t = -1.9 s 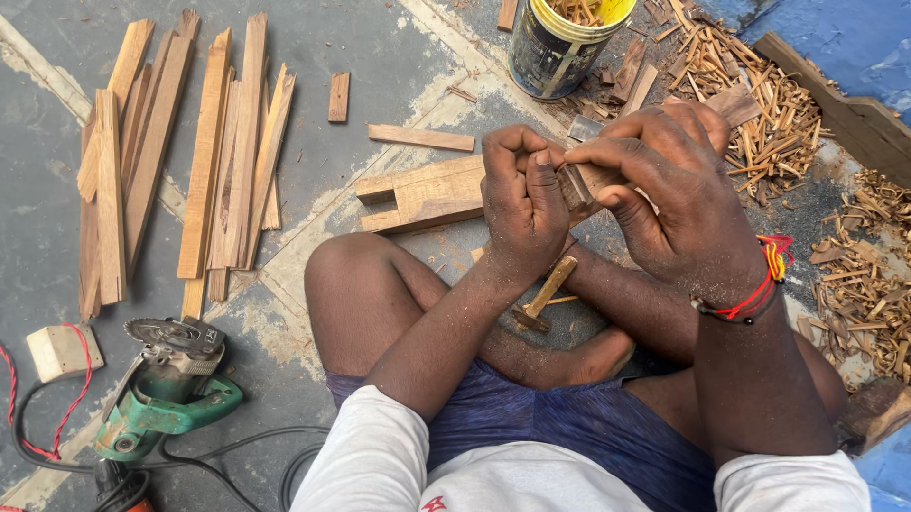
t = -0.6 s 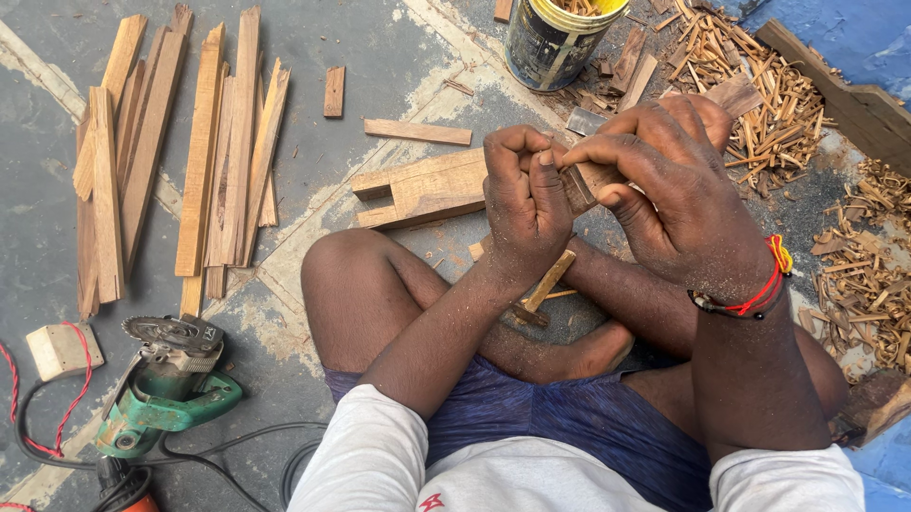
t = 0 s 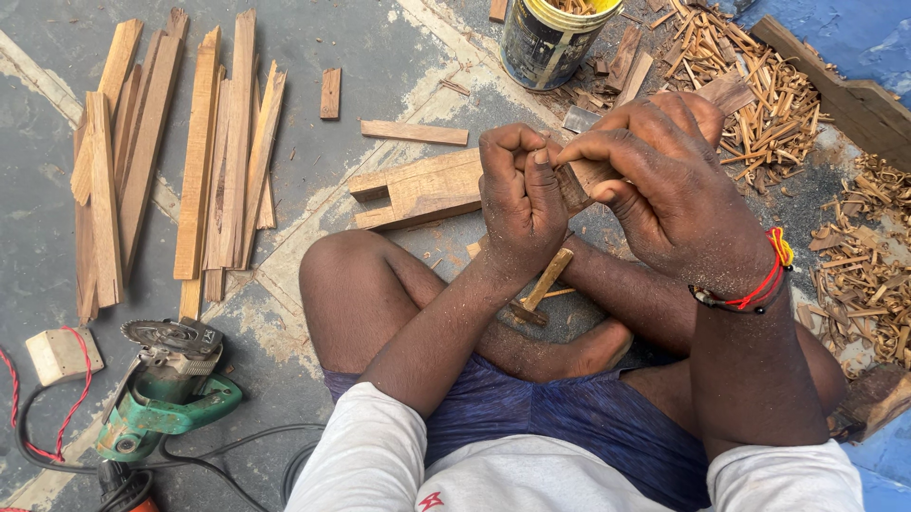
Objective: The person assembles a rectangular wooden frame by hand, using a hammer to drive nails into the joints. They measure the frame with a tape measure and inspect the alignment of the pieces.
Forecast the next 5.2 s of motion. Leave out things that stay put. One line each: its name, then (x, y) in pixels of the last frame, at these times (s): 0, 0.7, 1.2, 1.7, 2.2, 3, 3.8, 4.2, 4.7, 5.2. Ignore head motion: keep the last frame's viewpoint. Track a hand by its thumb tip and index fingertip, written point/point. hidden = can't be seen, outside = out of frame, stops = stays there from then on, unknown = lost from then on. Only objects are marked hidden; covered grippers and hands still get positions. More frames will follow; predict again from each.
wooden frame: (591, 176) (591, 176) (593, 177) (592, 178) (594, 178) (589, 230) (591, 239) (588, 239) (702, 149) (715, 163)
left hand: (540, 151)/(534, 139) (543, 151)/(539, 141) (546, 152)/(541, 139) (544, 152)/(539, 139) (548, 141)/(543, 132) (605, 183)/(609, 168) (609, 195)/(615, 181) (607, 185)/(610, 173) (607, 183)/(612, 180) (616, 194)/(603, 165)
right hand: (581, 188)/(562, 152) (588, 189)/(569, 152) (592, 194)/(572, 153) (592, 195)/(570, 154) (594, 189)/(573, 150) (612, 202)/(599, 157) (621, 195)/(600, 158) (615, 194)/(600, 160) (681, 213)/(695, 188) (552, 332)/(542, 318)

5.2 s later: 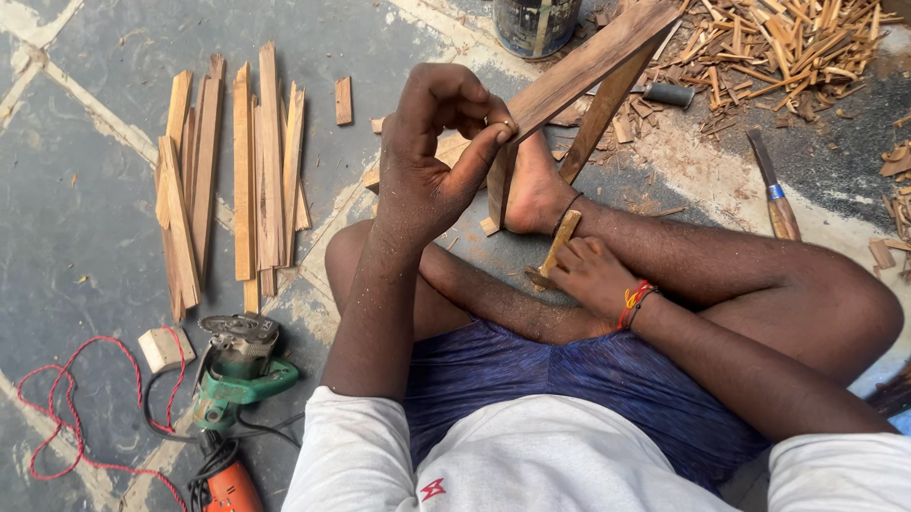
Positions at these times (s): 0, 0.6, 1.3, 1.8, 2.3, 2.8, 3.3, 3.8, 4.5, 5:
wooden frame: (584, 71) (578, 72) (568, 84) (569, 115) (568, 108) (565, 101) (562, 92) (534, 93) (532, 93) (511, 109)
wooden-handled hammer: (558, 247) (580, 247) (689, 33) (633, 86) (657, 48) (664, 39) (687, 45) (653, 89) outside (487, 10)
left hand: (504, 127)/(475, 103) (511, 126)/(483, 72) (517, 132)/(477, 66) (522, 134)/(474, 70) (520, 130)/(473, 80) (521, 129)/(475, 84) (518, 132)/(478, 72) (526, 156)/(457, 82) (516, 148)/(479, 106) (513, 145)/(476, 111)
right hand: (567, 287)/(557, 276) (597, 255)/(589, 240) (644, 125)/(710, 53) (634, 150)/(646, 72) (630, 145)/(655, 101) (649, 131)/(680, 71) (690, 127)/(710, 61) (651, 149)/(671, 87) (510, 9)/outside (497, 53)/(498, 6)

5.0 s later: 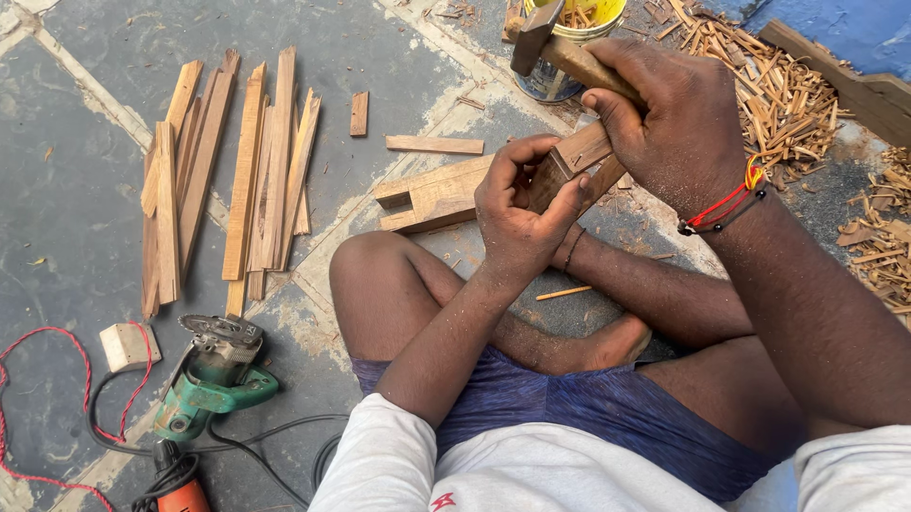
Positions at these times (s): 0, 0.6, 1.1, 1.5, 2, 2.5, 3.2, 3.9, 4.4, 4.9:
wooden frame: (587, 148) (585, 153) (588, 153) (590, 154) (589, 154) (595, 160) (562, 177) (574, 169) (584, 172) (592, 171)
wooden-handled hammer: (569, 57) (562, 64) (565, 65) (564, 69) (566, 70) (567, 69) (556, 65) (601, 59) stops
left hand: (581, 181)/(552, 144) (582, 184)/(555, 144) (588, 184)/(561, 147) (589, 183)/(561, 152) (590, 185)/(555, 153) (599, 193)/(589, 141) (510, 124)/(590, 163) (534, 148)/(591, 159) (565, 173)/(601, 163) (559, 185)/(608, 164)
right hand: (589, 96)/(600, 55) (578, 105)/(590, 64) (583, 105)/(594, 64) (580, 107)/(589, 62) (582, 106)/(589, 62) (580, 106)/(590, 59) (579, 105)/(591, 65) (602, 90)/(615, 57) (606, 96)/(619, 62) (600, 96)/(622, 60)

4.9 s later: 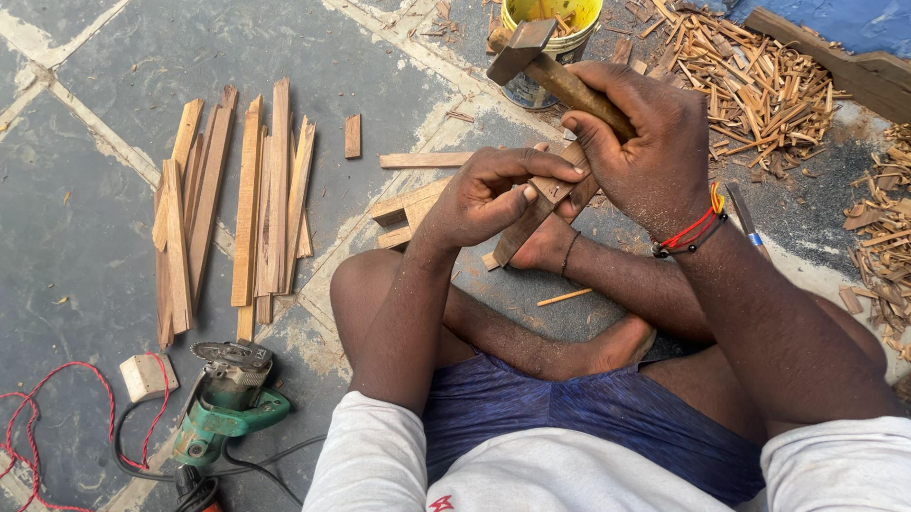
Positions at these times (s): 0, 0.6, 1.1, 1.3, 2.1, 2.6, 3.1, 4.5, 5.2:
wooden frame: (558, 185) (559, 186) (557, 184) (561, 184) (545, 192) (545, 189) (548, 195) (608, 140) (616, 137)
wooden-handled hammer: (555, 78) (554, 76) (547, 75) (549, 74) (547, 79) (549, 85) (581, 94) (604, 198) (615, 202)
left hand: (527, 200)/(573, 177) (527, 206)/(582, 165) (533, 197)/(573, 160) (543, 193)/(574, 160) (490, 165)/(564, 176) (481, 157)/(566, 178) (491, 148)/(569, 188) (507, 156)/(580, 178) (513, 164)/(584, 182)
right hand: (558, 112)/(575, 75) (560, 114)/(573, 72) (554, 114)/(570, 75) (557, 113)/(570, 70) (557, 114)/(568, 73) (555, 119)/(565, 75) (589, 119)/(594, 88) (679, 252)/(658, 194) (663, 264)/(657, 198)

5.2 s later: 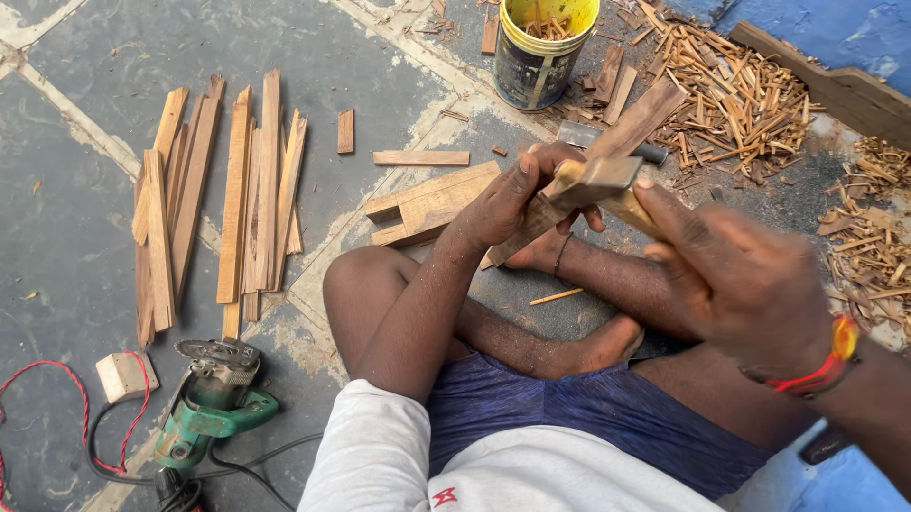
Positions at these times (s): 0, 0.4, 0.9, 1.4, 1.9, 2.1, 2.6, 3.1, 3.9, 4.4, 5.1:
wooden frame: (623, 135) (627, 132) (610, 147) (630, 130) (636, 127) (622, 133) (625, 134) (625, 130) (619, 134) (616, 138) (577, 127)
wooden-handled hammer: (623, 199) (634, 196) (745, 165) (627, 198) (684, 191) (619, 210) (734, 170) (627, 202) (738, 182) (758, 205) (695, 178)
left hand: (522, 161)/(590, 180) (522, 159)/(588, 180) (527, 159)/(592, 184) (528, 161)/(595, 178) (526, 160)/(591, 181) (524, 156)/(589, 176) (530, 153)/(598, 180) (526, 161)/(594, 177) (524, 162)/(592, 179) (525, 167)/(593, 185) (536, 262)/(518, 242)
right hand: (669, 259)/(666, 195) (673, 246)/(678, 188) (703, 223)/(728, 169) (691, 256)/(673, 200) (688, 250)/(669, 197) (686, 268)/(669, 213) (702, 224)/(701, 182) (686, 247)/(684, 208) (711, 254)/(714, 187) (755, 267)/(788, 206) (709, 199)/(706, 184)

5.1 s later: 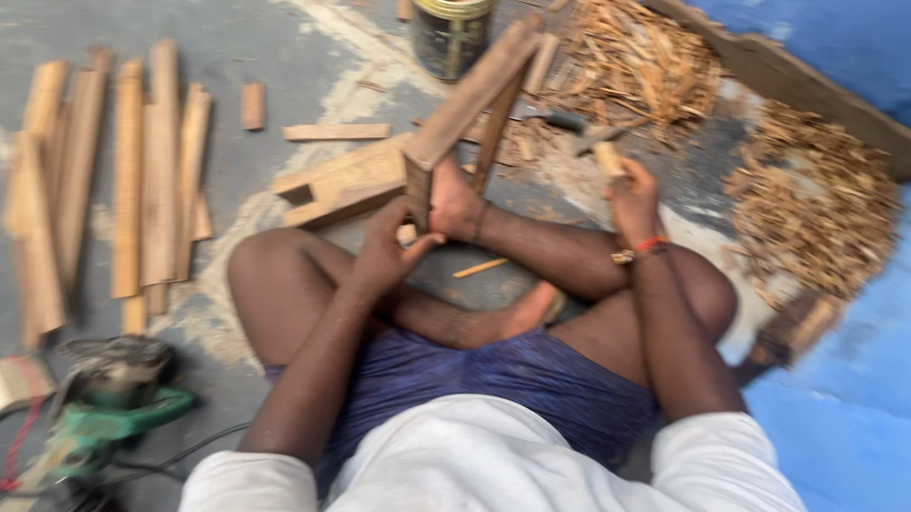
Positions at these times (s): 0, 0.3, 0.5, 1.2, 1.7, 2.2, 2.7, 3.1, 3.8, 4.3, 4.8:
wooden frame: (470, 100) (472, 85) (469, 80) (465, 181) (492, 207) (489, 197) (503, 212) (446, 122) (373, 141) (398, 142) (397, 130)
wooden-handled hammer: (605, 149) (605, 153) (612, 141) (673, 247) (627, 244) (616, 264) (548, 228) (499, 248) (539, 230) stops
short wooden strip: (407, 233) (407, 233) (407, 233) (407, 233) (407, 233) (407, 233) (407, 233) (407, 233) (407, 233) (440, 241) (428, 241)
left hand: (440, 238)/(421, 219) (442, 221)/(430, 204) (447, 221)/(432, 206) (437, 221)/(422, 201) (410, 190)/(396, 186) (416, 187)/(398, 184) (409, 193)/(379, 178) (396, 199)/(348, 167) (407, 206)/(361, 169) (397, 206)/(412, 186) (396, 214)/(409, 199)
right hand: (614, 169)/(612, 154) (619, 173)/(613, 154) (631, 167)/(624, 146) (703, 279)/(690, 258) (656, 264)/(640, 250) (641, 276)/(627, 260) (573, 239)/(552, 224) (519, 258)/(488, 248) (481, 296)/(476, 292) (453, 259)/(465, 243) (444, 242)/(435, 229)

